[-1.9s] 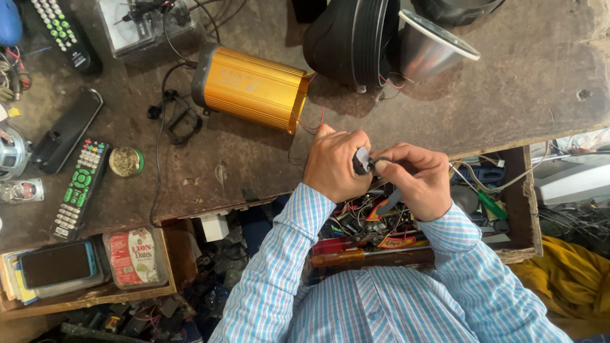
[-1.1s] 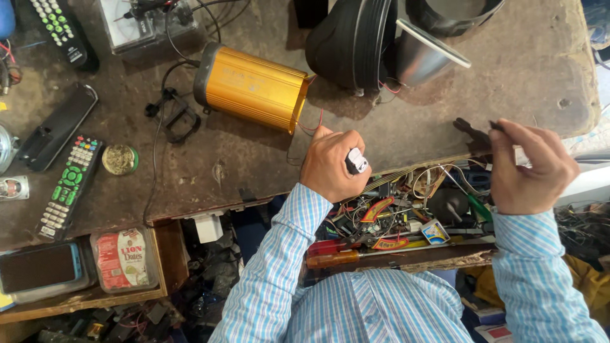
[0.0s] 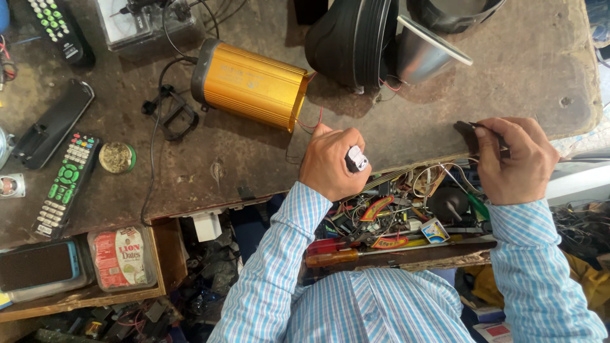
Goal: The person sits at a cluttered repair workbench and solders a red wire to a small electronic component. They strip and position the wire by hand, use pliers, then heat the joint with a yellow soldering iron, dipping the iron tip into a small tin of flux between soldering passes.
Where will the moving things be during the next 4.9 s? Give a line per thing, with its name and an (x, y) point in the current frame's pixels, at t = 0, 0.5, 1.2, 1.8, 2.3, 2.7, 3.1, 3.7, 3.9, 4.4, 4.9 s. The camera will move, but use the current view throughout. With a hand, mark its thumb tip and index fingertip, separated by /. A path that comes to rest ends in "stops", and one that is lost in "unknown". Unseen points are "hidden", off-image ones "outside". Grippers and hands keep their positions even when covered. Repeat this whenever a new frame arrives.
small black battery with white top: (356, 159) (353, 158) (343, 158) (380, 235) (338, 250) (393, 175) (386, 162) stops
strip of black tape: (491, 133) (479, 133) (447, 128) hidden hidden hidden hidden hidden hidden hidden hidden
thin red wire: (317, 121) (317, 121) (317, 121) (317, 121) (317, 121) (317, 121) (317, 121) (335, 122) (340, 111) (316, 144) (310, 147)
left hand: (363, 158)/(355, 154) (361, 157)/(352, 153) (352, 159)/(341, 153) (387, 224)/(382, 220) (358, 253)/(340, 244) (410, 183)/(396, 156) (328, 180)/(315, 161) (336, 161)/(328, 139) (347, 140)/(337, 134) (327, 190)/(324, 182) (322, 186)/(326, 174)
right hand: (483, 131)/(487, 125) (468, 131)/(476, 129) (455, 133)/(458, 119) (451, 246)/(453, 231) (469, 250)/(471, 246) (472, 248)/(474, 246) (471, 249)/(473, 248) (469, 242)/(474, 240) (472, 242)/(478, 241) (371, 236)/(387, 236) (360, 225)/(375, 226)

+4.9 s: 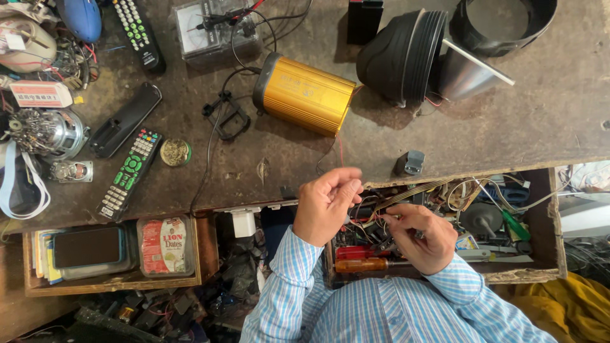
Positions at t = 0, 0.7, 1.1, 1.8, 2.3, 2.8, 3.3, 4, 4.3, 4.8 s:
small black battery with white top: (412, 163) (412, 163) (412, 163) (412, 163) (412, 163) (412, 163) (412, 163) (412, 163) (412, 163) (403, 117)
thin red wire: (341, 152) (359, 139) (359, 139) (359, 139) (359, 139) (359, 139) (359, 139) (343, 154) (343, 156) (347, 151)
thin black wire: (326, 155) (326, 155) (344, 151) (342, 154) (344, 155) (343, 155) (335, 147) (329, 156) stops
left hand: (356, 182)/(359, 173) (321, 166)/(320, 155) (344, 179)/(348, 173) (350, 186)/(348, 178) (351, 187)/(337, 168) (349, 188)/(335, 169) (350, 171)/(340, 172) (358, 184)/(358, 178) (356, 181)/(357, 174) (359, 177)/(361, 169)
right hand: (388, 220)/(402, 221) (386, 225)/(401, 227) (376, 214)/(393, 215) (374, 197)/(397, 208) (360, 192)/(378, 200) (369, 195)/(395, 208) (407, 215)/(435, 222) (402, 222)/(429, 230) (387, 201)/(414, 210) (401, 139)/(438, 95)

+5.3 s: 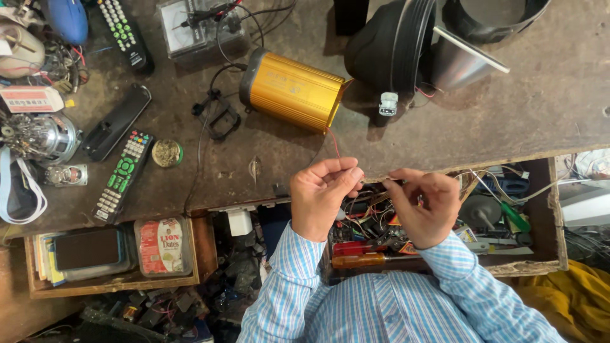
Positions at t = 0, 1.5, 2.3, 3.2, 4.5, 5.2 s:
thin red wire: (336, 147) (336, 149) (332, 144) (329, 134) stops
pliers with red and yellow handles: (403, 230) (403, 230) (403, 230) (453, 232) (425, 184) (381, 159)
left hand: (356, 172)/(354, 164) (361, 175)/(359, 166) (356, 169)/(353, 160) (349, 150)/(346, 145) (340, 138)/(345, 135) (349, 146)/(354, 141)
right hand: (389, 183)/(424, 177) (387, 177)/(408, 173) (487, 243)/(490, 233) (442, 242)/(442, 218) (431, 191)/(403, 168) (376, 174)/(382, 136)

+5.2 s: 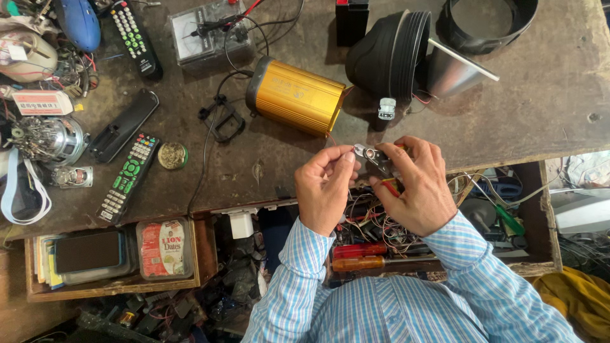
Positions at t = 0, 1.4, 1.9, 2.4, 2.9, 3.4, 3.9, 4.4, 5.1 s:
thin red wire: (329, 142) (329, 144) (331, 143) (339, 149) (339, 149) (339, 147) (338, 147) (340, 147) (342, 143)
pliers with red and yellow handles: (381, 168) (379, 179) (389, 176) (407, 234) (412, 238) stops
left hand: (350, 155)/(354, 150) (347, 156)/(353, 156) (346, 156)/(352, 155) (366, 167)/(365, 161) (357, 178)/(368, 166) (367, 174)/(373, 167) (367, 172)/(371, 166) (369, 169)/(372, 164) (377, 167)/(378, 161)
right hand: (376, 183)/(381, 146) (374, 194)/(361, 186) (396, 180)/(367, 180) (396, 252)/(401, 217) (381, 180)/(400, 169) (403, 168)/(422, 171) (389, 176)/(415, 168) (385, 178)/(403, 187) (538, 193)/(553, 202)

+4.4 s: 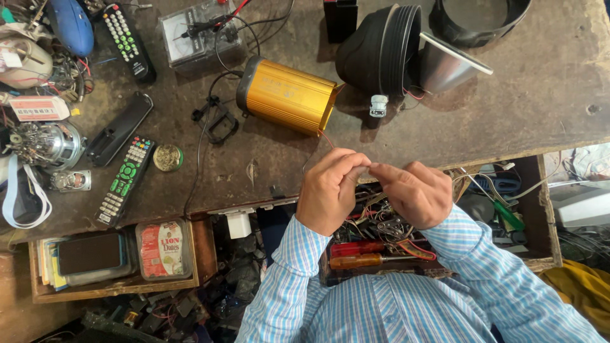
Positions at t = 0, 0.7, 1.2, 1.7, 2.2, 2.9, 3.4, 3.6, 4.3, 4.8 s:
strip of black tape: hidden hidden hidden hidden hidden (394, 228) (412, 199) (430, 199) (419, 219) (417, 223)
thin black wire: hidden hidden (308, 157) (308, 157) (308, 157) (308, 157) (308, 157) (308, 157) (314, 145) (321, 140)
left hand: (361, 164)/(364, 159) (369, 161)/(370, 155) (308, 170)/(305, 180) (273, 174)/(274, 192) (279, 165)/(279, 182) (382, 215)/(380, 212) (373, 235)/(369, 234) (386, 222)/(378, 220) (356, 150)/(346, 140) (349, 150)/(348, 145)
right hand: (378, 172)/(395, 181) (534, 184)/(550, 194) (605, 200)/(598, 202) (475, 252)/(468, 240) (458, 246)/(451, 237) (408, 217)/(404, 213) (459, 175)/(450, 174) (477, 175)/(466, 183) (415, 207)/(410, 195) (414, 200)/(410, 193)

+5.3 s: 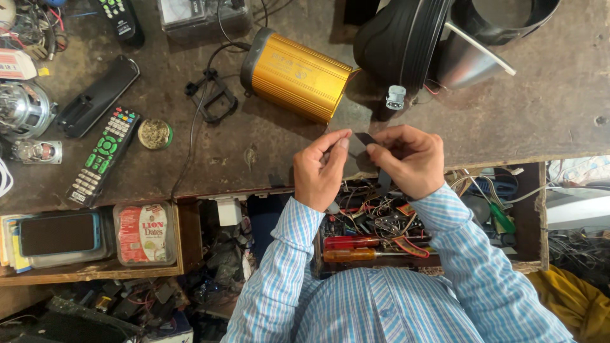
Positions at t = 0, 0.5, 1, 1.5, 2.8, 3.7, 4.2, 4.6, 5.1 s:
left hand: (345, 141)/(350, 132) (344, 144)/(348, 135) (342, 141)/(346, 132) (345, 146)/(350, 136) (351, 148)/(357, 137) (350, 147)/(356, 139) (355, 145)/(357, 141) (356, 147)/(356, 144) (355, 147)/(355, 147)

